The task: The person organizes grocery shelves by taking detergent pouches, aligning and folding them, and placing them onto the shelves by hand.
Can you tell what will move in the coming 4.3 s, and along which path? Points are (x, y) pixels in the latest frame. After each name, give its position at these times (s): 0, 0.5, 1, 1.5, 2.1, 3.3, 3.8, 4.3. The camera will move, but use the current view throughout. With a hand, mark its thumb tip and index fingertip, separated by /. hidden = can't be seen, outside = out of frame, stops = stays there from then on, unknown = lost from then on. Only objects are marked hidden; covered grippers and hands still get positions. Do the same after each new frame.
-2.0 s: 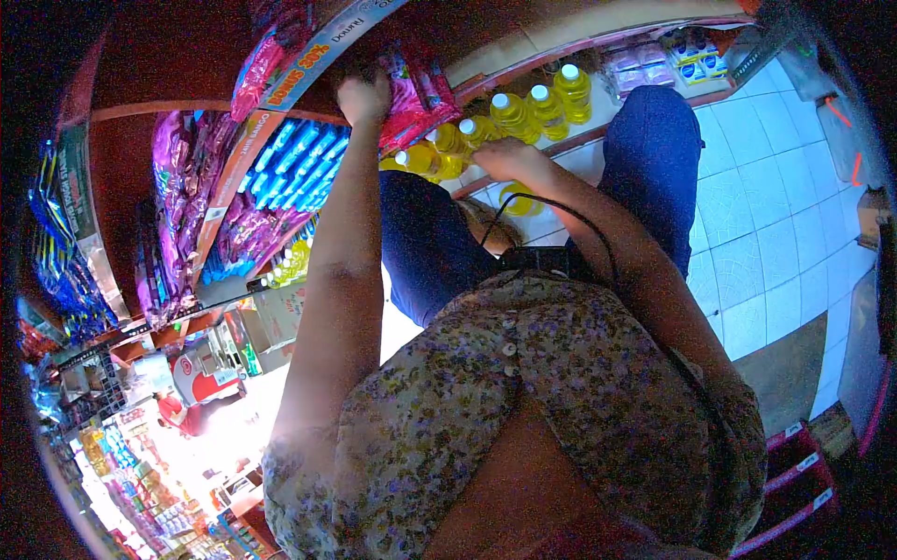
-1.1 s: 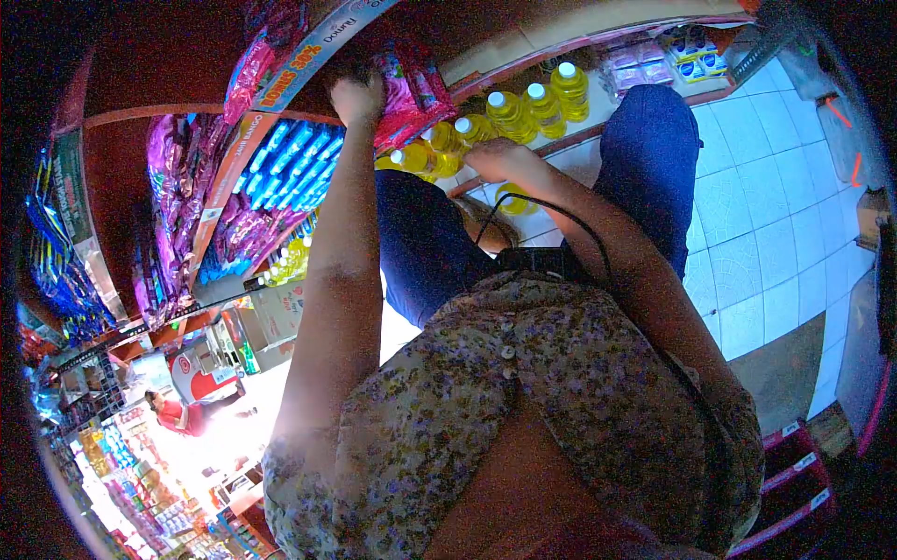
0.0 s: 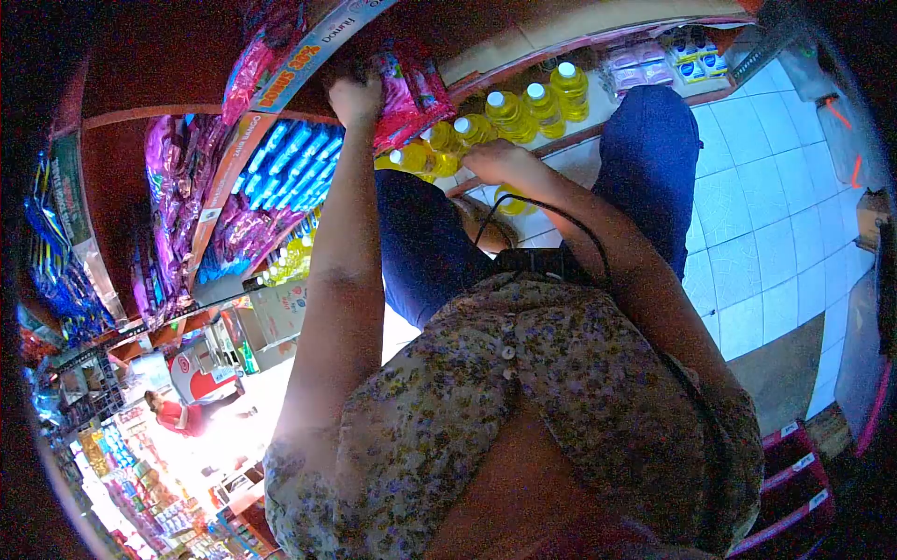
pink Calla detergent pouches: (255, 59) (255, 59) (255, 59) (255, 59) (255, 59) (256, 129) (316, 151) (378, 174)
left hand: (375, 67)/(354, 70) (378, 67)/(358, 72) (391, 45)/(367, 33) (400, 64)/(379, 53) (390, 176)/(364, 162) (203, 204)/(230, 141) (273, 213)/(301, 155) (349, 234)/(363, 190)
right hand: (476, 172)/(475, 166) (476, 171)/(477, 165) (482, 168)/(483, 166) (488, 162)/(481, 155) (403, 119)/(394, 112) (224, 203)/(182, 213) (315, 253)/(276, 164) (325, 150)/(318, 98)

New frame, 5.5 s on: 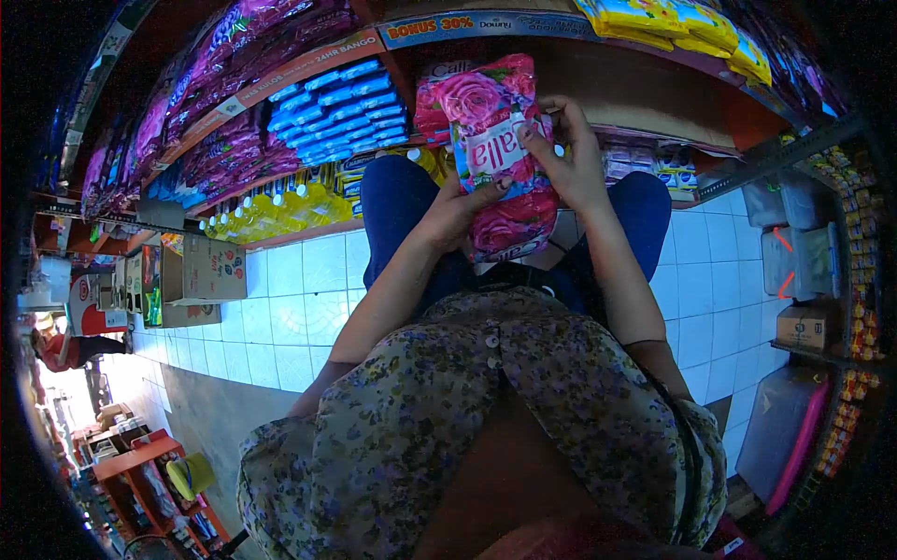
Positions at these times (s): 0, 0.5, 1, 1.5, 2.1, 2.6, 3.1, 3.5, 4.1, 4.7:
pink Calla detergent pouches: (498, 154) (508, 157) (522, 170) (519, 159) (508, 146) (515, 152) (515, 161) (518, 163) (529, 161) (521, 155)
left hand: (503, 182)/(499, 158) (518, 199)/(508, 167) (528, 209)/(524, 184) (525, 190)/(515, 162) (521, 192)/(506, 152) (526, 190)/(509, 153) (521, 184)/(508, 153) (525, 183)/(512, 154) (539, 173)/(527, 150) (533, 167)/(523, 145)
right hand: (527, 133)/(539, 109) (542, 134)/(554, 114) (559, 142)/(568, 127) (555, 134)/(567, 109) (543, 157)/(552, 130) (566, 156)/(557, 127) (562, 151)/(565, 126) (565, 147)/(570, 125) (576, 139)/(588, 119) (555, 151)/(587, 110)

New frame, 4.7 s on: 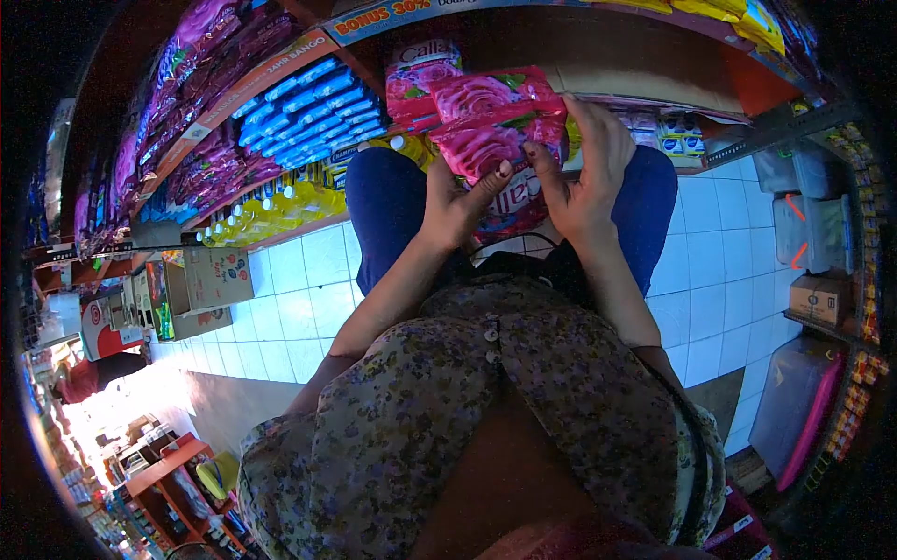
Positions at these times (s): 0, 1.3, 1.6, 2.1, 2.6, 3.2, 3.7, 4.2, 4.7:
right hand: (532, 150)/(566, 99) (523, 164)/(536, 141) (525, 157)/(540, 144) (530, 144)/(547, 135) (536, 140)/(544, 122) (535, 140)/(539, 128) (531, 144)/(542, 121) (527, 161)/(536, 147) (530, 161)/(543, 152)

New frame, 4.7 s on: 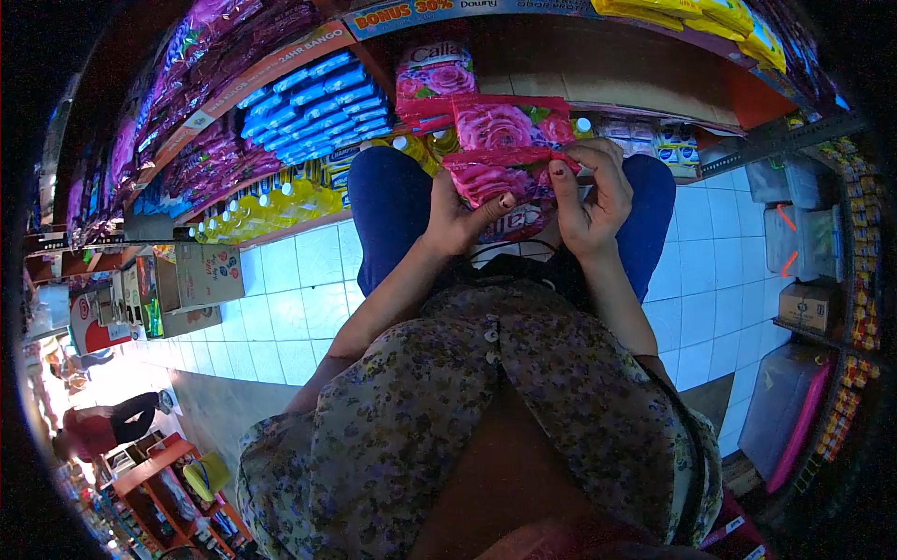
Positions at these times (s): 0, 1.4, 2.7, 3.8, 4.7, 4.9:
pink Calla detergent pouches: (510, 162) (518, 163) (555, 135) (539, 161) (471, 109) (438, 89)
right hand: (553, 165)/(565, 158) (557, 147)/(560, 144) (625, 177)/(590, 127) (537, 198)/(610, 140) (502, 40)/(487, 49) (464, 6)/(458, 14)

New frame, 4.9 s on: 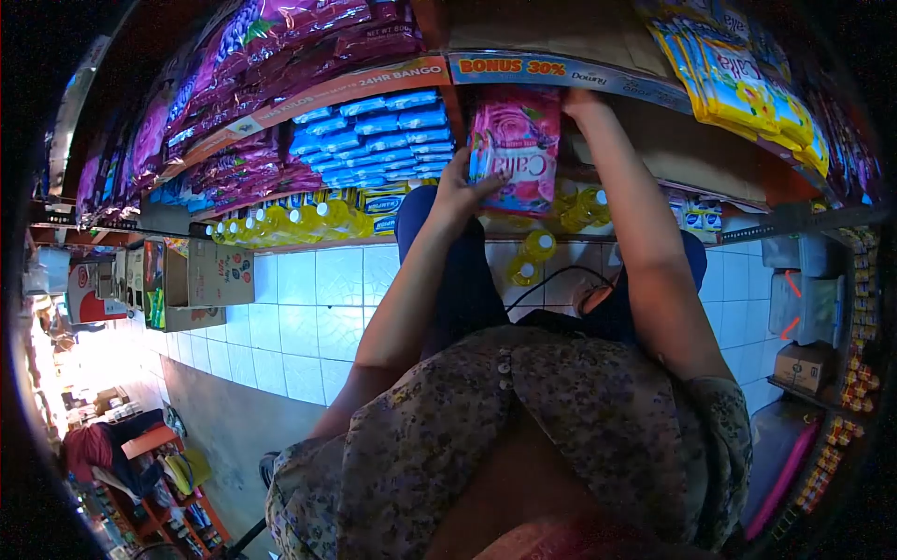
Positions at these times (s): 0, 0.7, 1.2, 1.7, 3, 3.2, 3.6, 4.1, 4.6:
pink Calla detergent pouches: (514, 147) (510, 129) (534, 146) (541, 145) (515, 131) stops
left hand: (506, 178)/(495, 153) (506, 171)/(489, 134) (522, 168)/(522, 119) (557, 139)/(540, 95) (542, 70)/(537, 46) (548, 70)/(541, 47) (545, 71)/(540, 47) (538, 69)/(531, 48) (539, 69)/(532, 47)
right hand: (549, 59)/(538, 64) (526, 60)/(536, 50) (605, 184)/(605, 175) (609, 218)/(608, 192) (612, 209)/(611, 183) (613, 210)/(613, 183) unknown

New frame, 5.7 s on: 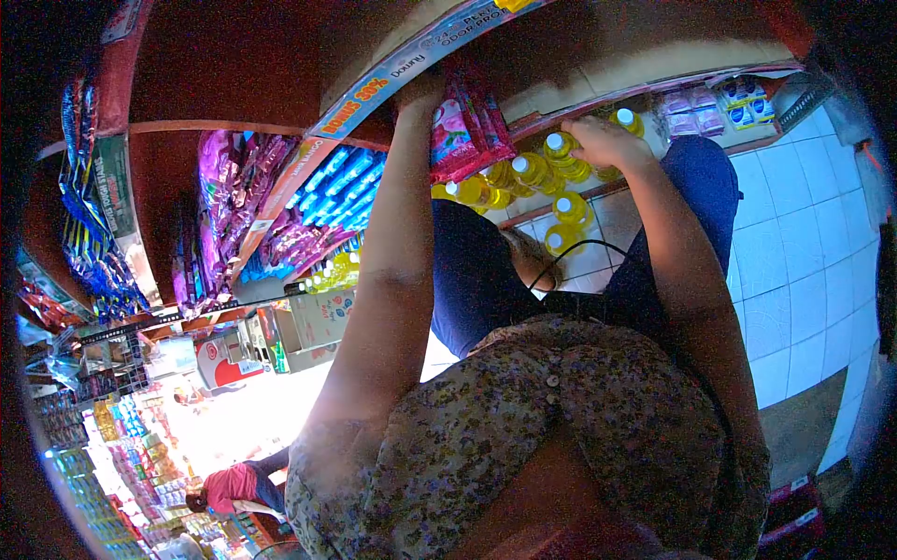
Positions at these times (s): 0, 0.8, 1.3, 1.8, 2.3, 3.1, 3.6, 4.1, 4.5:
pink Calla detergent pouches: (457, 127) (457, 128) hidden hidden hidden (456, 136) (450, 144) (353, 199) (353, 199)
yellow and blue Calla detergent pouches: (513, 4) (513, 4) (513, 4) (513, 4) (513, 4) (513, 4) outside outside (399, 78)
right hand: (574, 155)/(563, 127) (575, 157)/(564, 130) (575, 156)/(564, 130) (579, 153)/(569, 126) (578, 154)/(568, 126) (567, 135)/(560, 123) outside (473, 3)/outside (480, 210)/(385, 203)

